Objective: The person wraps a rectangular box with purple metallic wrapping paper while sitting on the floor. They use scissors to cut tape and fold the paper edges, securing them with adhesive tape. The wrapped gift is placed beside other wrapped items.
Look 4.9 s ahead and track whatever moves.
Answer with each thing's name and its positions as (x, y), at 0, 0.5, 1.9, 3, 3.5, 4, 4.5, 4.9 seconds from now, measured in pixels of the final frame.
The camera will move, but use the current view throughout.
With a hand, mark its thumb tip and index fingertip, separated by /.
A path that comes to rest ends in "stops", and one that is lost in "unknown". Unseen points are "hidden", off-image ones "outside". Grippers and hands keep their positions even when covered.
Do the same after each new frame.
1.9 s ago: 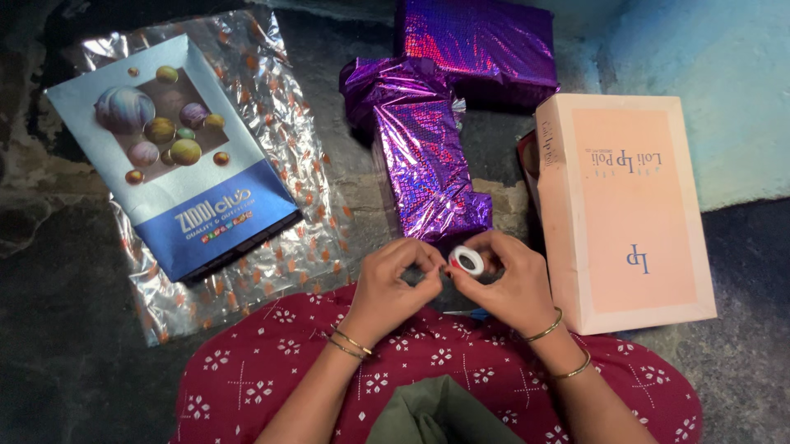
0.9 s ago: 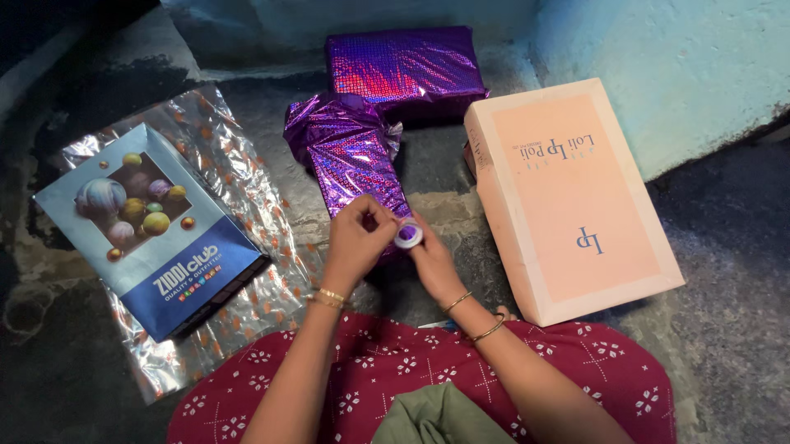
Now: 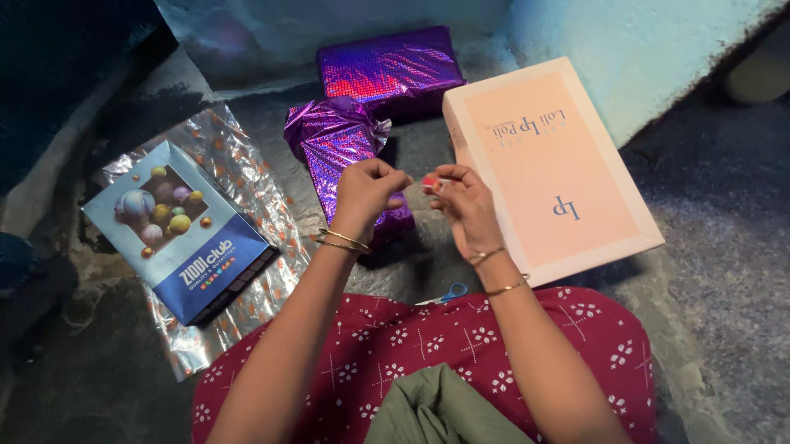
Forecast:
small white and red tape roll: (432, 184) (422, 199) hidden (403, 227) (398, 229) (398, 223) (402, 224) (408, 223)
small blue-handled scissors: (444, 297) (444, 297) (444, 297) (444, 297) (411, 299) hidden hidden hidden
left hand: (405, 179)/(400, 186) (388, 201)/(377, 207) (393, 176)/(381, 165) (392, 229)/(396, 231) (397, 232)/(391, 233) (401, 227)/(396, 225) (402, 226)/(398, 228) (396, 221)/(416, 228)
right hand: (438, 189)/(439, 173) (408, 205)/(417, 198) (409, 211)/(405, 210) (390, 226)/(414, 225) (423, 295)/(421, 286) (427, 279)/(432, 276) (450, 320)/(449, 314) (458, 316)/(452, 310)

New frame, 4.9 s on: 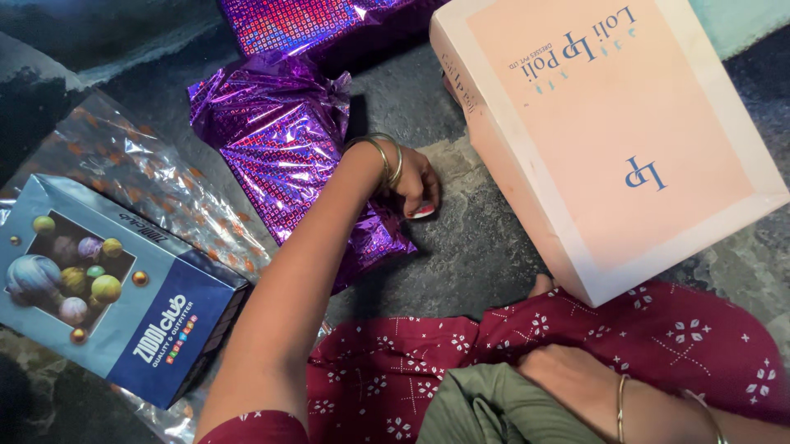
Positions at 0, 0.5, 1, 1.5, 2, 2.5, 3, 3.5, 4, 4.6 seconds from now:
small white and red tape roll: (422, 211) (428, 208) (427, 205) (437, 186) (444, 155) (444, 152) (444, 153) (457, 183) (435, 280) (433, 268)
small blue-handled scissors: hidden (487, 282) (431, 246) (425, 246) (438, 255) (427, 239) (430, 256) (434, 276) stops
left hand: (407, 215)/(433, 212) (411, 212)/(437, 205) (411, 208)/(432, 203) (423, 197)/(435, 187) (438, 173)/(445, 146) (439, 170)/(447, 143) (438, 169)/(446, 141) (443, 184)/(461, 155) (421, 287)/(434, 258) (414, 273)/(423, 270)
right hand: (520, 332)/(508, 320) (503, 299)/(489, 286) (423, 249)/(436, 263) (422, 261)/(431, 252) (452, 267)/(466, 261) (437, 247)/(451, 231) (428, 262)/(403, 226) (504, 201)/(480, 178) (455, 282)/(436, 271) (443, 287)/(430, 268)

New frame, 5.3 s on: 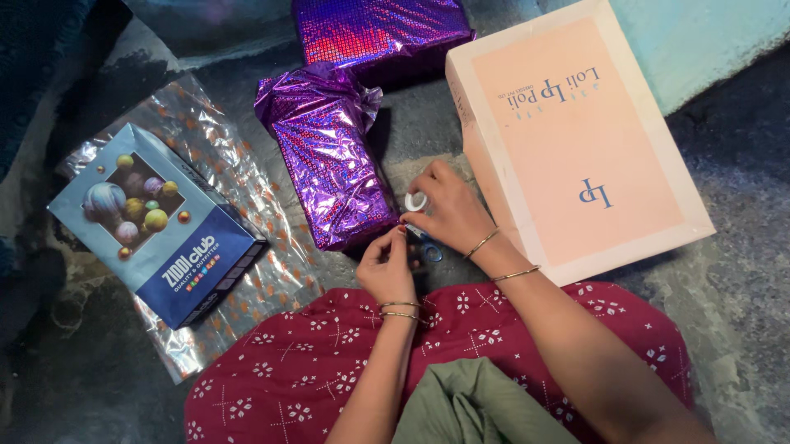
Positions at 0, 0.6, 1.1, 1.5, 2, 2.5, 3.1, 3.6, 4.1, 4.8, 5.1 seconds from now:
box partly wrapped in purple metallic paper: (328, 160) (328, 160) (328, 160) (323, 150) (321, 145) (317, 142) (319, 143) (314, 139) stops
small white and red tape roll: (416, 201) (406, 200) (399, 196) (388, 188) (385, 188) (388, 192) (388, 178) (387, 179) (396, 185) (407, 192) (411, 187)
small blue-handled scissors: (425, 245) (425, 245) (425, 245) (425, 245) (425, 245) (425, 245) (425, 245) (425, 245) (431, 235) (435, 213) (430, 234)
left hand: (398, 231)/(400, 229) (394, 232)/(395, 235) (379, 231)/(299, 240) (370, 226)/(315, 208) (378, 218)/(327, 197) (369, 223)/(328, 201) (388, 220)/(332, 202) (383, 193)/(337, 164) (418, 214)/(402, 187) (406, 190)/(420, 192) (406, 185)/(422, 186)
right hand: (408, 219)/(415, 194) (404, 212)/(404, 191) (395, 208)/(396, 180) (387, 200)/(386, 177) (393, 200)/(383, 176) (392, 200)/(383, 174) (387, 188)/(393, 171) (395, 189)/(400, 165) (443, 247)/(447, 231) (428, 214)/(421, 201) (442, 223)/(432, 220)

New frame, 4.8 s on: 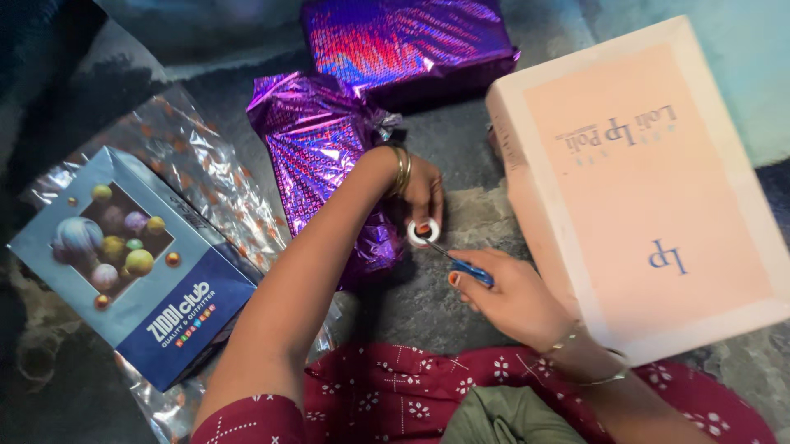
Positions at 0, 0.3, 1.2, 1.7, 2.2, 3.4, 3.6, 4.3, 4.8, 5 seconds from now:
box partly wrapped in purple metallic paper: (321, 173) (321, 173) (321, 173) (321, 173) (321, 173) (321, 173) (321, 173) (335, 155) (389, 190) (359, 193)
small white and red tape roll: (422, 231) (429, 228) (433, 225) (458, 185) (456, 189) (472, 196) stops
small blue-handled scissors: (458, 264) (445, 280) (435, 262) (474, 263) (465, 276) stops
left hand: (421, 230)/(436, 231) (423, 227)/(440, 227) (430, 226)/(444, 227) (451, 182)/(457, 171) (449, 188)/(455, 177) (296, 212)/(271, 199) (299, 205)/(294, 192) (314, 225)/(256, 171) (359, 256)/(249, 175) (364, 263)/(240, 196)
right hand: (455, 275)/(445, 254) (472, 286)/(457, 277) (436, 278)/(445, 276) (476, 286)/(494, 265) (432, 291)/(404, 246) (456, 226)/(468, 200) (433, 184)/(431, 184) (416, 209)/(407, 183) (444, 172)/(442, 155) (454, 146)/(446, 126)

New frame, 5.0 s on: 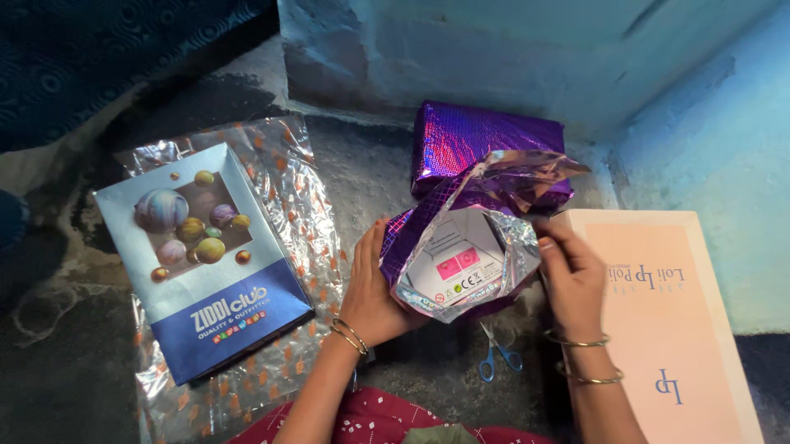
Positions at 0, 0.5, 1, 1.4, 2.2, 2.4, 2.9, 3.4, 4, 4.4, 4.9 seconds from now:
box partly wrapped in purple metallic paper: (462, 253) (464, 295) (437, 295) (451, 294) (467, 340) (474, 325) (477, 300) (482, 342) (437, 334) (506, 355) (480, 318)
left hand: (436, 311)/(377, 221) (444, 337)/(361, 274) (444, 345)/(351, 292) (448, 337)/(369, 279) (445, 388)/(378, 277) (439, 394)/(378, 278) (442, 386)/(376, 279) (448, 419)/(375, 280) (341, 327)/(355, 232) (453, 337)/(355, 224) outside/(330, 371)
right hand: (543, 243)/(539, 227) (501, 228)/(498, 212) (444, 288)/(477, 265) (404, 257)/(448, 265) (595, 384)/(572, 347) (565, 320)/(599, 251) (599, 285)/(605, 255) (466, 245)/(419, 200) (512, 345)/(472, 302) outside outside/(479, 388)

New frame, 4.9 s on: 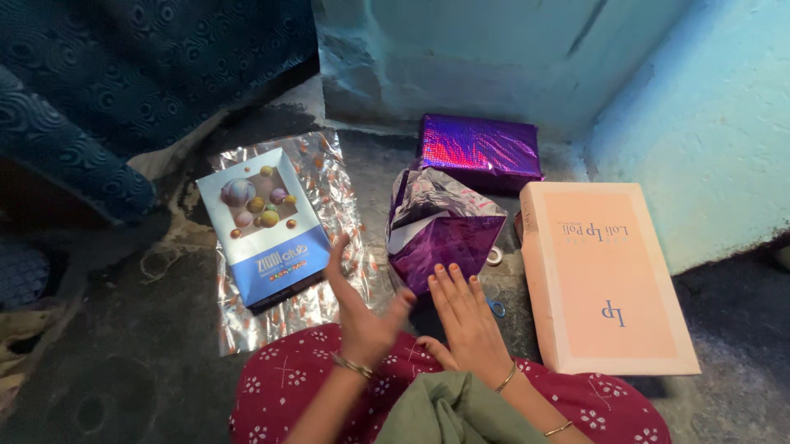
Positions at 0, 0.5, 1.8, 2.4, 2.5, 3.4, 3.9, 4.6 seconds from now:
box partly wrapped in purple metallic paper: (441, 237) (433, 234) (434, 239) (437, 234) (437, 237) (428, 229) stops
left hand: (410, 291)/(338, 239) (423, 271)/(367, 250) (354, 228)/(350, 212) (427, 248)/(421, 190) (405, 252)/(411, 215) (378, 204)/(341, 172) (410, 244)/(359, 199) (368, 231)/(349, 200)
right hand: (418, 338)/(436, 276) (424, 329)/(426, 283) (407, 278)/(416, 233) (407, 275)/(413, 233) (408, 277)/(414, 236) (404, 275)/(412, 227) (405, 274)/(412, 236) (401, 271)/(408, 224)

